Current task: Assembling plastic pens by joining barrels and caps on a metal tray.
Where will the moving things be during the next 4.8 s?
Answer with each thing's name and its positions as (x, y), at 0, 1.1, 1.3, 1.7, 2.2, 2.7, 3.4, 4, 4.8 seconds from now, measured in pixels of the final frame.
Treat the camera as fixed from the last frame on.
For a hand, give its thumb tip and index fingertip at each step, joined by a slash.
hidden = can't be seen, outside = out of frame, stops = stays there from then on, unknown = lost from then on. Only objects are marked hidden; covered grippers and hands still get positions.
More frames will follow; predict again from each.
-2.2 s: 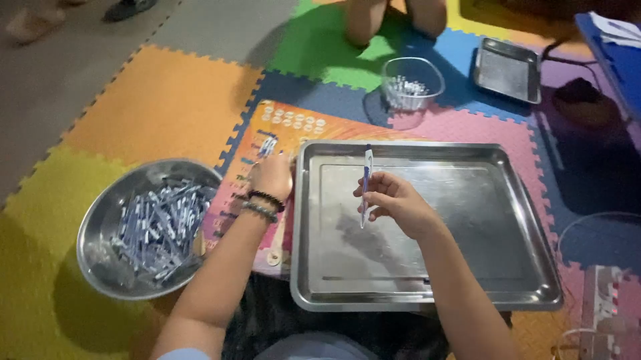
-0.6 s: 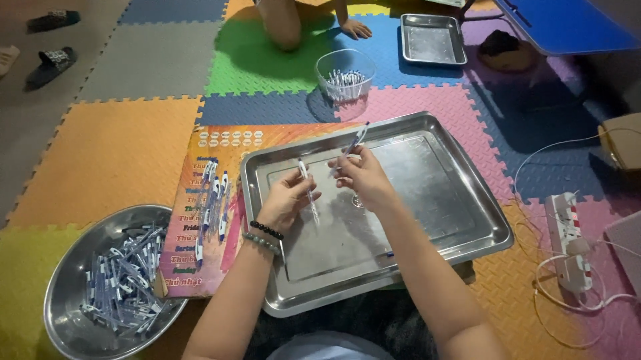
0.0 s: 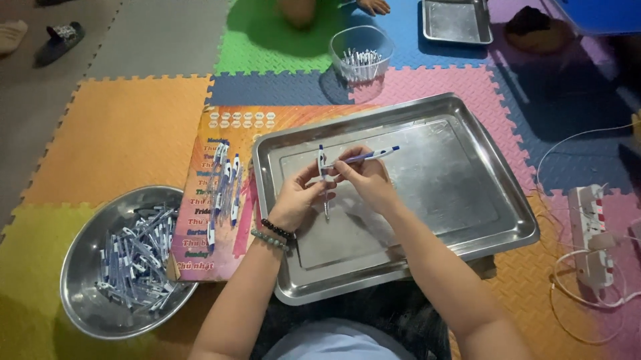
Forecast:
clear pen with white clip: (365, 157) (329, 182) (329, 187) (331, 186) (368, 166) (361, 170) (357, 174) (363, 154) (372, 134)
clear pen with white clip: (324, 182) (310, 174) (310, 175) (314, 175) (328, 186) (327, 185) (327, 184) (333, 202) (333, 212)
left hand: (326, 184)/(323, 161) (310, 174)/(308, 152) (308, 173)/(305, 152) (313, 174)/(310, 152) (328, 186)/(326, 159) (328, 182)/(323, 155) (330, 182)/(322, 157) (338, 202)/(341, 176) (333, 210)/(343, 182)
right hand: (336, 162)/(341, 158) (328, 193)/(333, 202) (329, 196)/(333, 204) (330, 192)/(335, 201) (331, 168)/(339, 162) (326, 173)/(335, 168) (325, 176)/(336, 171) (347, 158)/(348, 165) (369, 140)/(362, 146)

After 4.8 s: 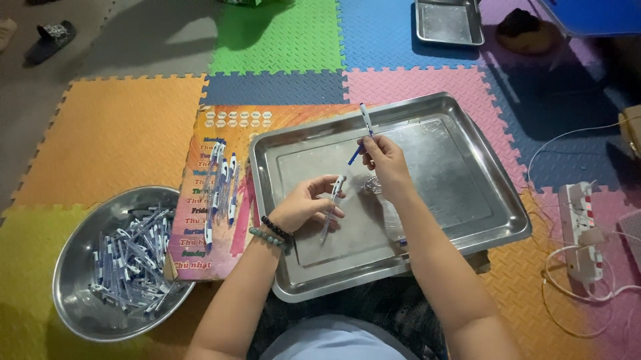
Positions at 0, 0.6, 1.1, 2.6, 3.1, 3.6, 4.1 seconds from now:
clear pen with white clip: (370, 132) (355, 143) (354, 153) (343, 150) (349, 149) stops
clear pen with white clip: (332, 209) (327, 202) (329, 198) (305, 198) (308, 193) (318, 219) (333, 243)
short blue pen plunger: (356, 154) (345, 176) stops
thin blue ink refill: hidden hidden hidden (316, 167) (325, 173) (395, 130) hidden
left hand: (331, 207)/(341, 179) (327, 198)/(326, 162) (331, 193)/(327, 163) (307, 190)/(308, 176) (312, 195)/(309, 165) (322, 223)/(327, 209) (337, 247)/(340, 221)
right hand: (367, 138)/(360, 144) (354, 151)/(350, 154) (344, 164)/(340, 160) (345, 152)/(341, 144) (328, 161)/(324, 166) (397, 124)/(392, 127) (414, 118)/(408, 111)

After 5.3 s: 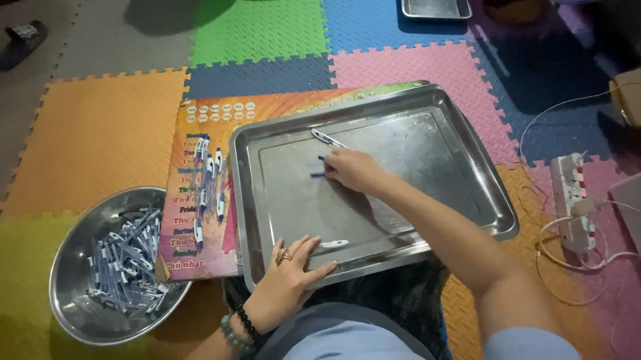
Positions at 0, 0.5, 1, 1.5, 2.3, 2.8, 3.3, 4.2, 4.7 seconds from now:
clear pen with white clip: (334, 142) (334, 142) (334, 142) (334, 142) (304, 170) (315, 172) (313, 170) (314, 177) (321, 183)
short blue pen plunger: (320, 175) (296, 148) stops
short blue pen plunger: (324, 158) (300, 143) stops
thin blue ink refill: hidden hidden (405, 118) (338, 133) (350, 129) (339, 135) (338, 140) (335, 151) (352, 140)
left hand: (313, 288)/(335, 265) (325, 277)/(330, 247) (286, 168)/(291, 153) (296, 149)/(294, 144) (303, 163)/(302, 149) (317, 167)/(316, 150) (312, 164)/(312, 146) (316, 172)/(309, 159) (323, 182)/(326, 164)
right hand: (329, 175)/(330, 168) (375, 131)/(375, 128) (399, 133)/(400, 128) (343, 154)/(344, 148) (351, 122)/(334, 137) (319, 151)/(322, 143) (316, 154)/(322, 149) (317, 162)/(325, 157) (325, 145)/(328, 153)

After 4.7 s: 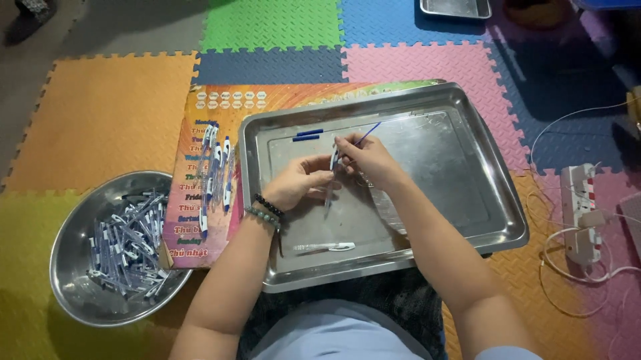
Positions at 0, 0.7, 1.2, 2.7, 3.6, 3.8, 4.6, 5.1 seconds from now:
thin blue ink refill: (365, 136) (375, 138) (371, 137) (357, 141) (366, 137) (367, 136) (331, 158) (331, 158)
left hand: (332, 177)/(336, 158) (329, 177)/(336, 161) (328, 173)/(334, 159) (334, 166)/(323, 133) (336, 167)/(323, 132) (335, 169)/(324, 132) (342, 184)/(336, 139) (335, 185)/(338, 149)
right hand: (337, 139)/(339, 148) (340, 143)/(346, 148) (341, 137)/(341, 139) (330, 153)/(340, 147) (337, 146)/(348, 132) (351, 144)/(356, 131) (348, 137)/(351, 144) (351, 129)/(349, 129)

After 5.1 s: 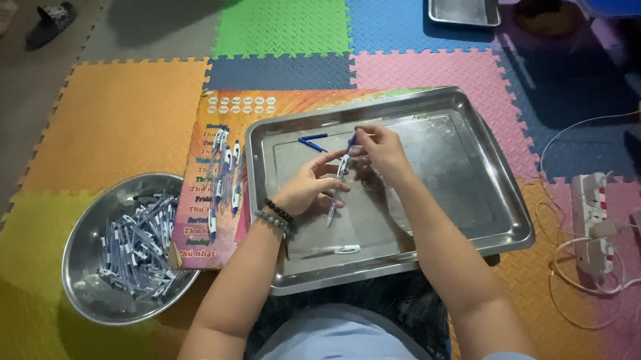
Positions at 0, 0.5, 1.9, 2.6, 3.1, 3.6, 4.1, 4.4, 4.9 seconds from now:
clear pen with white clip: (338, 188) (319, 173) (314, 177) (327, 223) (329, 229) stops
clear pen with white clip: hidden hidden hidden hidden (224, 151) (227, 132) (307, 131) (309, 135) (322, 158)
short blue pen plunger: (352, 141) (338, 140) stops
thin blue ink refill: hidden hidden (375, 129) (457, 106) (448, 104) (401, 112) (365, 131) (370, 128) (374, 124)
left hand: (340, 186)/(344, 150) (324, 163)/(325, 148) (319, 164)/(326, 155) (329, 223)/(332, 218) (232, 168)/(232, 165) (228, 142)/(227, 136) (303, 145)/(302, 124) (307, 134)/(295, 126) (317, 142)/(317, 127)
right hand: (357, 130)/(355, 130) (338, 154)/(334, 161) (375, 127)/(369, 130) (458, 101)/(451, 103) (433, 107)/(436, 105) (399, 107)/(397, 112) (353, 144)/(354, 138) (356, 136)/(359, 133) (346, 135)/(352, 131)

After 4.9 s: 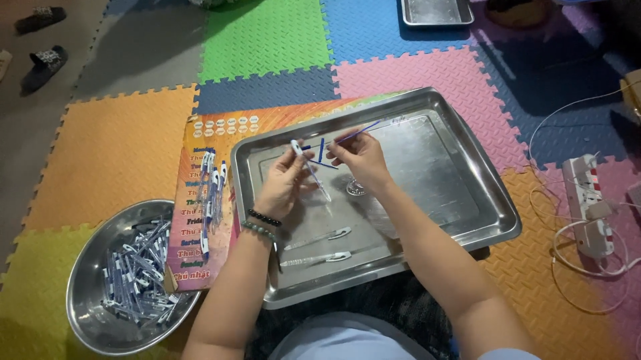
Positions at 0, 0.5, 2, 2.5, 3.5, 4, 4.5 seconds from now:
clear pen with white clip: (309, 170) (317, 175) (319, 178) (326, 188) (312, 191) (296, 186) (311, 205)
thin blue ink refill: (357, 133) (344, 145) (352, 142) (361, 139) (329, 152) (329, 155) (330, 157)
thin blue ink refill: hidden hidden hidden hidden hidden (333, 158) (358, 133)
left hand: (303, 155)/(302, 141) (316, 172)/(310, 147) (320, 174)/(315, 153) (325, 188)/(326, 165) (314, 177)/(320, 164) (305, 168)/(311, 164) (317, 185)/(320, 166)
right hand: (330, 146)/(336, 142) (319, 160)/(324, 153) (330, 156)/(327, 148) (329, 149)/(334, 155) (331, 154)/(324, 165) (347, 140)/(336, 147) (352, 137)/(355, 130)

